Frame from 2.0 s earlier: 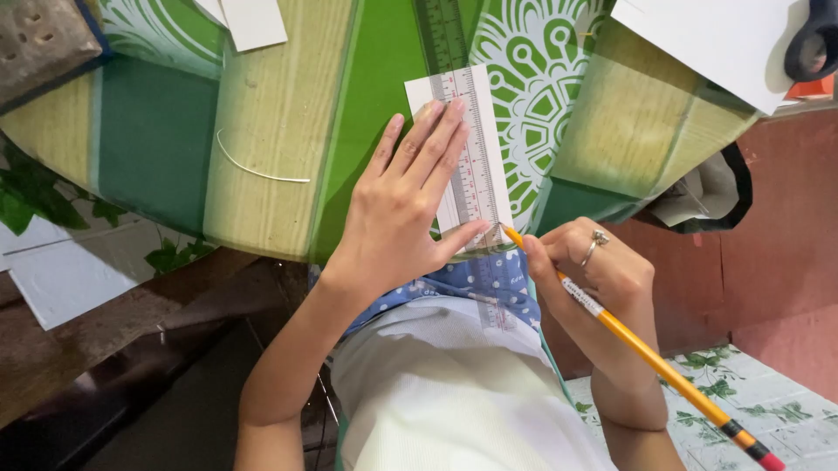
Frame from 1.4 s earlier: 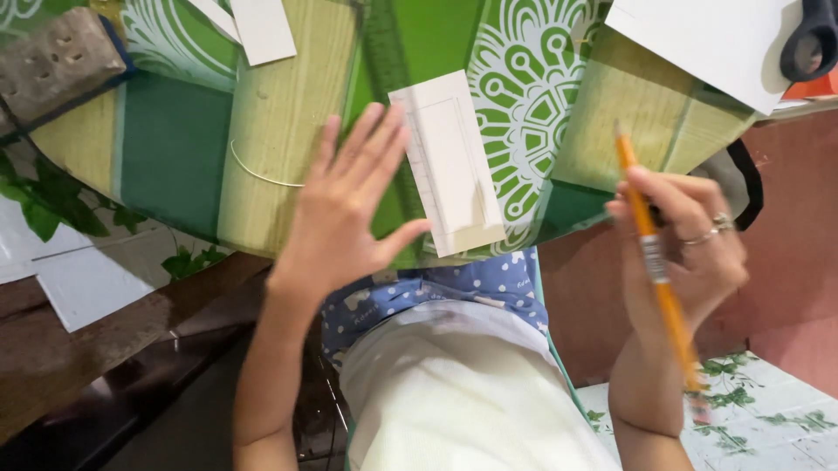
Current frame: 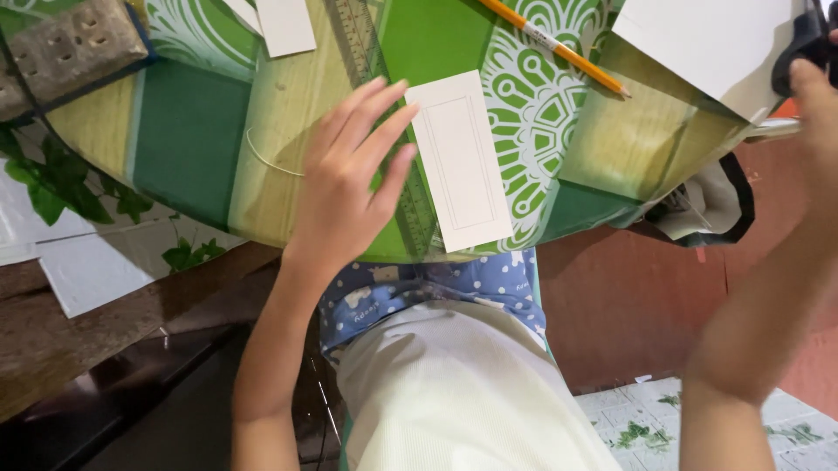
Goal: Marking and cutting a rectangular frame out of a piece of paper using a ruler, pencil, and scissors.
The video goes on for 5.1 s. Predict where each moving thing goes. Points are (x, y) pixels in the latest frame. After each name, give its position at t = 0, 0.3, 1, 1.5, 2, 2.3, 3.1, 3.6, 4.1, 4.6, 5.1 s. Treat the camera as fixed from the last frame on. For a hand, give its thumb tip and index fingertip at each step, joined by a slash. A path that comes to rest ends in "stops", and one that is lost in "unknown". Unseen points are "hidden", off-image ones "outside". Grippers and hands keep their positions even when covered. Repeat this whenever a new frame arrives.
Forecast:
white card with drawn rectangles: (458, 161) (458, 161) (472, 174) (516, 222) (531, 316) (503, 249) (512, 274) (490, 231) (485, 205) (485, 210) (479, 218)
black-handled scissors: (812, 39) (811, 75) (806, 218) (653, 239) (677, 255) (668, 250) (679, 276) (706, 272) (527, 327) (534, 328) (538, 334)
left hand: (415, 146)/(418, 106) (455, 161)/(440, 49) (431, 141)/(416, 123) (491, 246)/(452, 175) (477, 301)/(516, 328) (477, 290)/(424, 242) (512, 345)/(500, 233) (480, 265)/(468, 224) (469, 212)/(483, 233) (472, 234)/(490, 242) (467, 244)/(486, 243)

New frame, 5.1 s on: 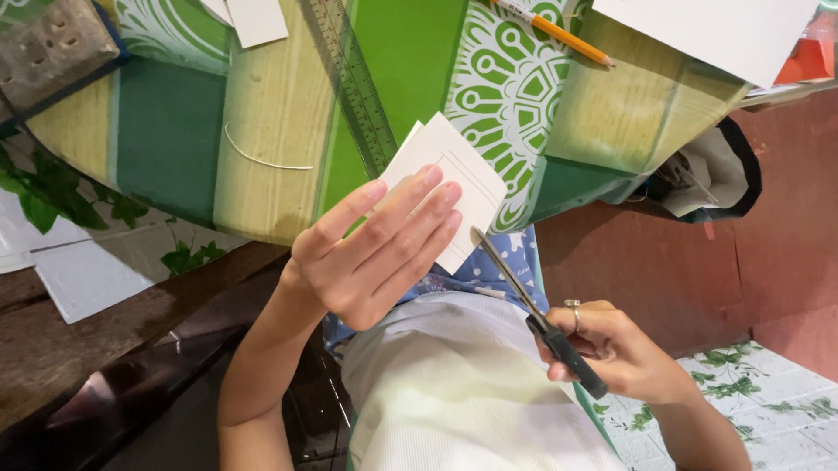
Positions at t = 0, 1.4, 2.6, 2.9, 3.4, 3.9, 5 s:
white card with drawn rectangles: (458, 186) (516, 205) (483, 166) (501, 184) (495, 187) (503, 192) (506, 191)
black-handled scissors: (530, 306) (703, 234) (645, 317) (541, 299) (542, 301) (545, 290) (539, 275)
left hand: (446, 212)/(466, 212) (494, 251)/(454, 171) (458, 188)/(452, 178) (465, 210)/(463, 197) (455, 201)/(453, 191) (462, 204)/(461, 189) (473, 210)/(450, 245)
right hand: (543, 369)/(553, 366) (532, 240)/(565, 223) (666, 394)/(566, 346) (590, 365)/(511, 316) (585, 367)/(511, 312) (584, 359)/(508, 330) (558, 350)/(512, 308)

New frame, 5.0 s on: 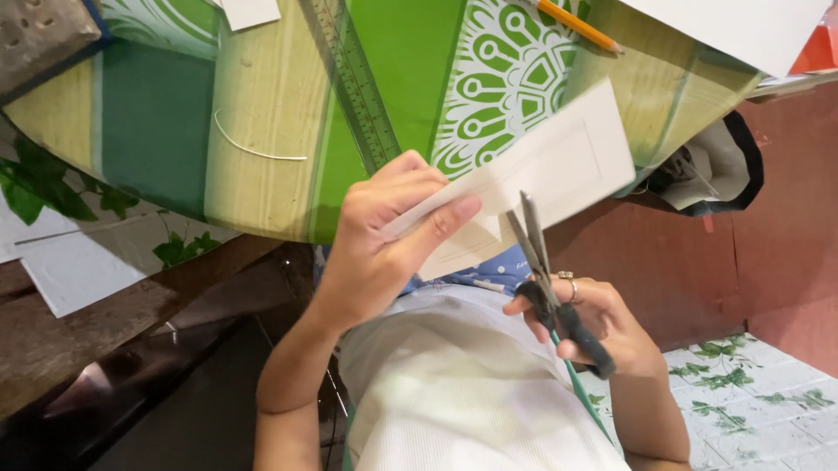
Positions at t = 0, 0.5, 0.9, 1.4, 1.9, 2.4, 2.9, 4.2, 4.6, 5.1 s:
white card with drawn rectangles: (508, 187) (524, 216) (518, 217) (540, 215) (536, 227) (536, 222) (538, 226) (539, 226) (561, 221) (487, 194)
black-handled scissors: (541, 272) (534, 266) (532, 260) (543, 254) (538, 261) (540, 258) (541, 260) (543, 259) (562, 257) (569, 306)
left hand: (474, 207)/(450, 242) (493, 225)/(461, 252) (496, 235)/(481, 254) (508, 232)/(505, 216) (506, 226)/(489, 251) (512, 226)/(481, 259) (514, 230)/(487, 260) (516, 232)/(490, 261) (535, 290)/(520, 264) (493, 217)/(489, 212)
right hand: (559, 350)/(512, 305) (537, 348)/(514, 306) (531, 341)/(512, 310) (537, 334)/(512, 298) (530, 337)/(514, 297) (529, 331)/(513, 299) (528, 329)/(512, 295) (529, 326)/(514, 292) (539, 336)/(511, 295) (621, 379)/(543, 363)

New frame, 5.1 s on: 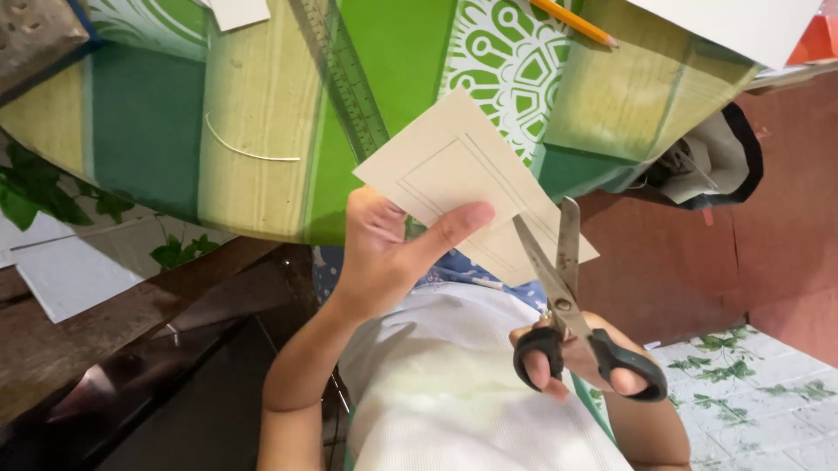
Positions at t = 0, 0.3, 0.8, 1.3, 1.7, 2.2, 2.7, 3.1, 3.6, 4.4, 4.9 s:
white card with drawn rectangles: (478, 194) (481, 199) (489, 220) (483, 221) (485, 222) (498, 230) (491, 228) (479, 219) (478, 218) (496, 219) (496, 219)
black-handled scissors: (563, 305) (558, 302) (562, 311) (555, 306) (553, 301) (555, 302) (552, 302) (549, 299) (547, 299) (551, 291) (547, 289)
left hand: (484, 216)/(480, 211) (498, 227)/(497, 232) (494, 246)/(495, 243) (491, 246)/(479, 256) (495, 249)/(484, 256) (500, 247)/(496, 228) (498, 248)/(486, 255) (492, 242)/(481, 249) (492, 241)/(484, 247) (503, 223)/(496, 224) (504, 228)/(485, 251)
right hand: (615, 378)/(538, 362) (608, 382)/(534, 362) (607, 395)/(555, 375) (589, 392)/(555, 345) (573, 387)/(541, 357) (576, 391)/(539, 360) (563, 384)/(540, 356) (557, 383)/(543, 360) (555, 380)/(543, 360) (554, 377)/(536, 351) (547, 376)/(533, 354)

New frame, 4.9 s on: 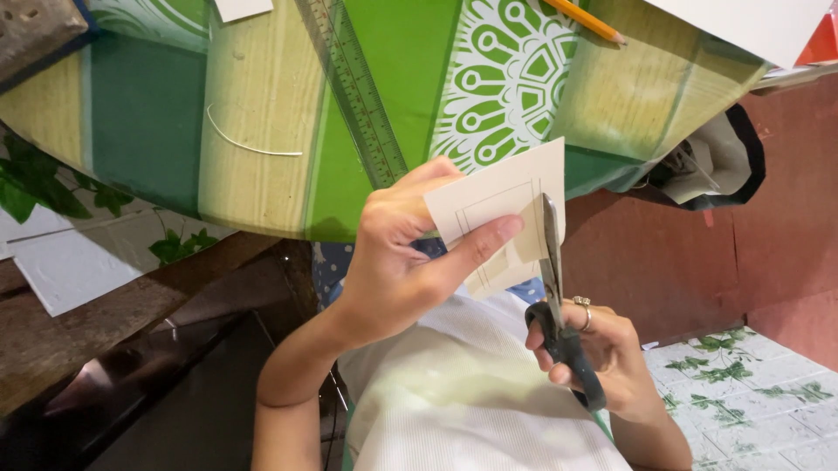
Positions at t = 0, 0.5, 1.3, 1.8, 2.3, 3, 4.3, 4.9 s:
white card with drawn rectangles: (504, 216) (514, 238) (521, 244) (522, 242) (521, 241) (536, 226) (508, 234) (548, 229)
black-handled scissors: (553, 288) (561, 285) (562, 277) (562, 274) (561, 272) (571, 278) (553, 313) (590, 289)
left hand: (513, 225)/(493, 249) (524, 244)/(483, 275) (532, 251)/(488, 283) (532, 250)/(492, 278) (534, 250)/(492, 278) (539, 234)/(531, 252) (513, 252)/(427, 211) (560, 256)/(486, 264)
right hand: (552, 375)/(537, 353) (556, 371)/(533, 340) (554, 366)/(529, 333) (547, 358)/(532, 333) (540, 345)/(540, 336) (568, 358)/(538, 333) (564, 394)/(536, 366) (581, 375)/(545, 341)

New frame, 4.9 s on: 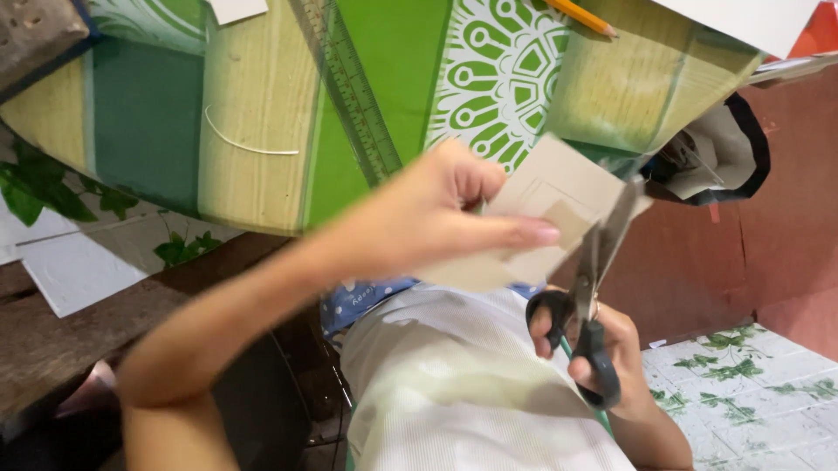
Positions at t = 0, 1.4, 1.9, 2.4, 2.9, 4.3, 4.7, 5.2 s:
white card with drawn rectangles: (537, 220) (556, 243) (501, 220) (509, 226) (507, 217) stops
black-handled scissors: (585, 281) (588, 269) (562, 309) (557, 303) (550, 287) (552, 284) (551, 279) (552, 276)
left hand: (549, 246)/(476, 256) (564, 257)/(551, 295) (514, 249)/(442, 220) (501, 248)/(427, 204) (496, 240)/(431, 193) (504, 239)/(438, 190) stops
right hand: (576, 366)/(542, 334) (557, 343)/(544, 305) (588, 392)/(542, 347) (580, 386)/(539, 349) (548, 366)/(526, 330) (549, 362)/(528, 333) (547, 358)/(531, 332) (540, 351)/(531, 331)

